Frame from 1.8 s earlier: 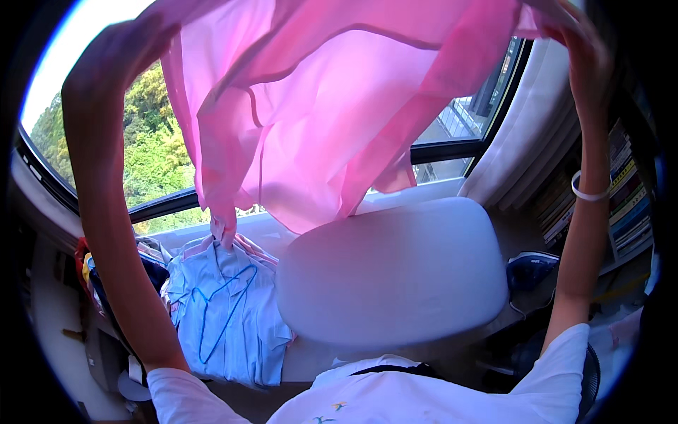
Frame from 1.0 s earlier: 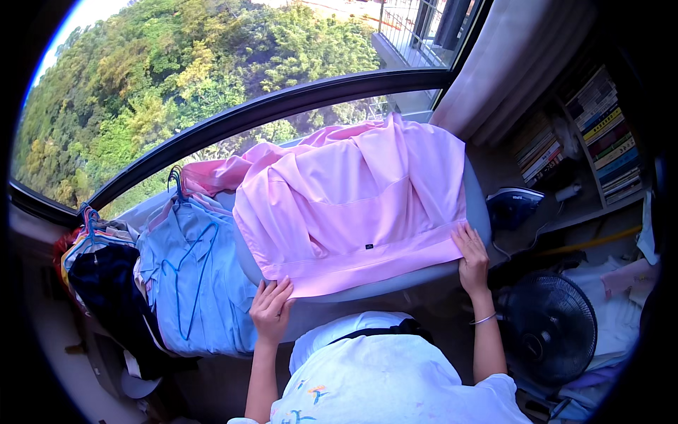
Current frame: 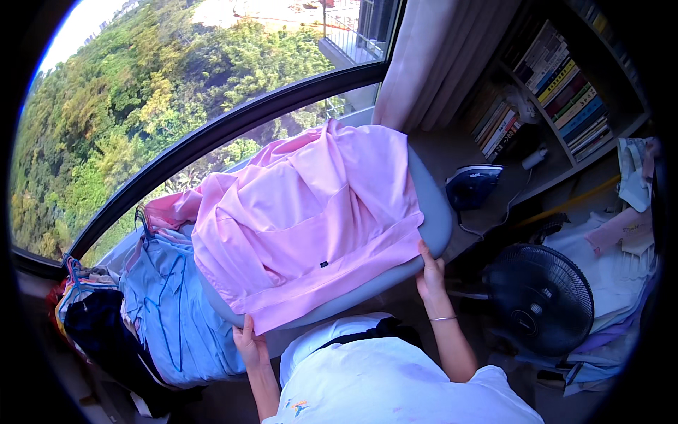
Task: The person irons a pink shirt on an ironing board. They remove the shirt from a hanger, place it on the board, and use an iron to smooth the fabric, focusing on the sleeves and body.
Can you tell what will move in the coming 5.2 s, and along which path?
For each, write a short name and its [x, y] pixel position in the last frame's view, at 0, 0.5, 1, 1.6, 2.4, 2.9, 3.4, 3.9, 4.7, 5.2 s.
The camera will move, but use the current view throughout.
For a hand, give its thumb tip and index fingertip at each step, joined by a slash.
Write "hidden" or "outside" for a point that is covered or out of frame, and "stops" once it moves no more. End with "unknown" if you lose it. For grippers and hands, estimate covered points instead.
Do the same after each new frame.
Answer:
pink shirt: [307, 217] [302, 222] [301, 226] [294, 215] [290, 230] [291, 229] [292, 228] [282, 227] [281, 226] [285, 231]
dark blue iron: [472, 185] [470, 188] [482, 173] [353, 269] [412, 246] [394, 256] [354, 277] [307, 303] [248, 326] [329, 292]
left hand: [246, 318]/[242, 308] [240, 329]/[238, 319] [241, 332]/[236, 320] [247, 321]/[240, 309] [262, 321]/[270, 324] [259, 323]/[264, 330] [261, 324]/[265, 329] [265, 324]/[269, 327] [267, 329]/[271, 332] [264, 331]/[269, 333]
right hand: [421, 244]/[420, 239] [463, 214]/[471, 213] [482, 180]/[483, 186] [371, 291]/[394, 258] [413, 257]/[441, 233] [401, 270]/[431, 243] [364, 292]/[395, 262] [320, 318]/[353, 290] [260, 333]/[291, 311] [336, 302]/[369, 276]

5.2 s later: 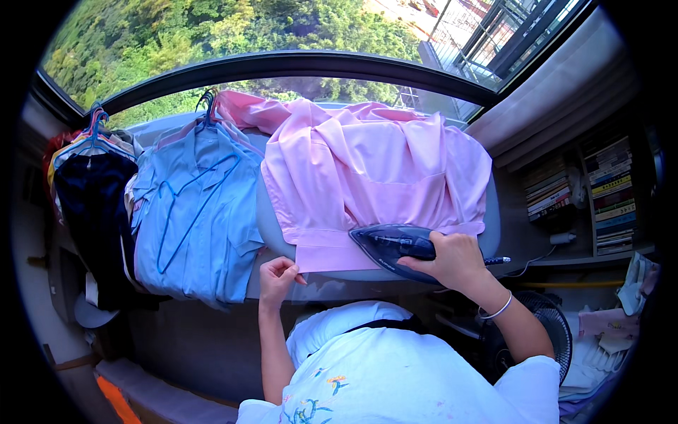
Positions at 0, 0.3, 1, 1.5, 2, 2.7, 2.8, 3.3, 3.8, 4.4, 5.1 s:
dark blue iron: [403, 251] [442, 248] [497, 251] [484, 235] [468, 247] [426, 248] [417, 248] [376, 249] [451, 252] [497, 259] [449, 252]
right hand: [404, 264]/[438, 254] [445, 257]/[472, 248] [503, 254]/[518, 251] [496, 245]/[513, 241] [473, 258]/[495, 248] [433, 264]/[463, 251] [425, 265]/[456, 252] [372, 270]/[410, 257] [456, 261]/[482, 257] [501, 256]/[514, 259] [460, 260]/[483, 250]

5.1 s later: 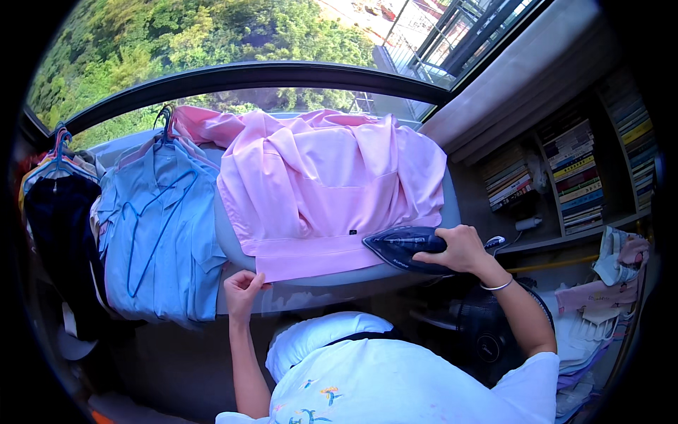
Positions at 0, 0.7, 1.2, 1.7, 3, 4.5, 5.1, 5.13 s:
pink shirt: [331, 189] [328, 189] [325, 187] [328, 185] [331, 185] [343, 179] [293, 167] [291, 168]
dark blue iron: [411, 249] [410, 252] [352, 254] [313, 257] [495, 209] [486, 212] stops
left hand: [262, 275]/[263, 281] [265, 277]/[265, 283] [267, 279]/[267, 284] [265, 279]/[265, 284] [243, 278]/[244, 285] [251, 250]/[228, 221] [303, 287]/[262, 234] [304, 282]/[274, 236]
right hand: [423, 255]/[446, 244] [417, 261]/[443, 252] [362, 272]/[400, 259] [315, 283]/[355, 267] [497, 211]/[499, 214] [422, 209]/[432, 207] [297, 272]/[284, 245] [296, 275]/[282, 246]

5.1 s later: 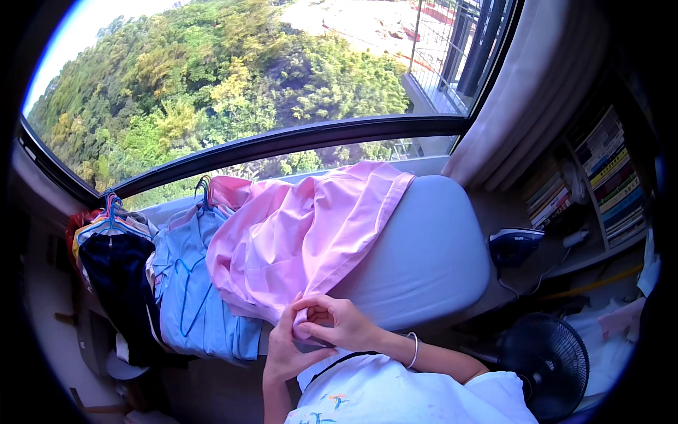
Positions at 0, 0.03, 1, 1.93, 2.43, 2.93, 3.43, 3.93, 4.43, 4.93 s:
pink shirt: [302, 238] [301, 240] [261, 263] [214, 112] [267, 201] [267, 246] [260, 240] [235, 241] [170, 224] [130, 115]
left hand: [314, 340]/[281, 297] [318, 335]/[291, 297] [119, 375]/[127, 370] [33, 226]/[40, 223] [118, 205]/[131, 206] [160, 267]/[185, 250] [177, 285]/[191, 273] [133, 272]/[151, 258] [46, 234]/[60, 216] unknown
right hand: [307, 328]/[297, 306] [306, 331]/[295, 306] [330, 283]/[327, 262] unknown

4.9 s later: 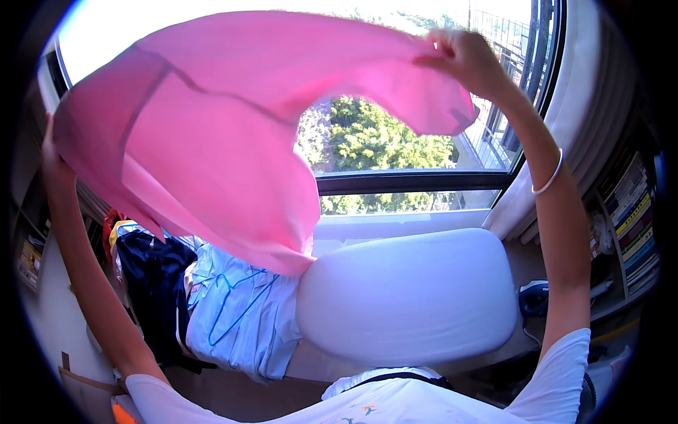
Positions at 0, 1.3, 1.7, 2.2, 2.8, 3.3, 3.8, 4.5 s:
pink shirt: [228, 138] [287, 311] [307, 304] [290, 310] [308, 306] [304, 306] [288, 300] [233, 124]
left hand: [54, 117]/[72, 106] [144, 308]/[160, 302] [124, 303]/[140, 298] [149, 310]/[163, 305] [149, 315]/[162, 308] [170, 327]/[181, 323] [155, 300]/[165, 302] [73, 98]/[83, 99]
right hand: [420, 59]/[435, 58] [487, 313]/[493, 303] [524, 272]/[524, 276] [509, 280]/[511, 285] [495, 288]/[504, 285] [486, 270]/[498, 274] [532, 214]/[525, 225] [614, 61]/[606, 52]

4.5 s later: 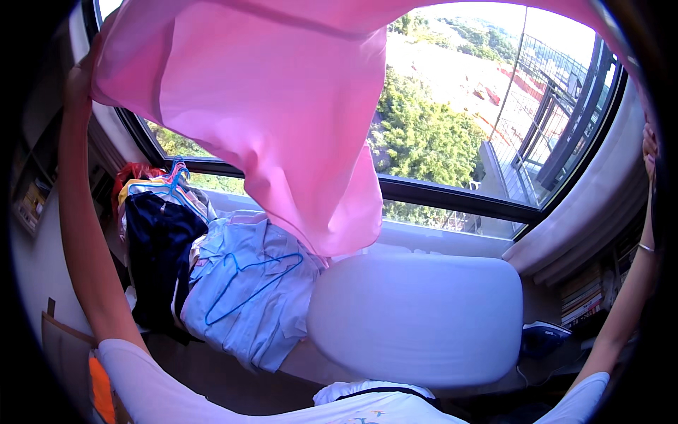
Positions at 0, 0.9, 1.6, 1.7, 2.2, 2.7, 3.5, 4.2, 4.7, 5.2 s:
pink shirt: [281, 106] [324, 291] [332, 296] [330, 296] [330, 286] [342, 288] [345, 287] [353, 287] stops
left hand: [94, 45]/[105, 48] [203, 272]/[202, 290] [359, 281]/[367, 279] [359, 282]/[363, 279] [337, 264]/[334, 261] [409, 331]/[413, 303] unknown

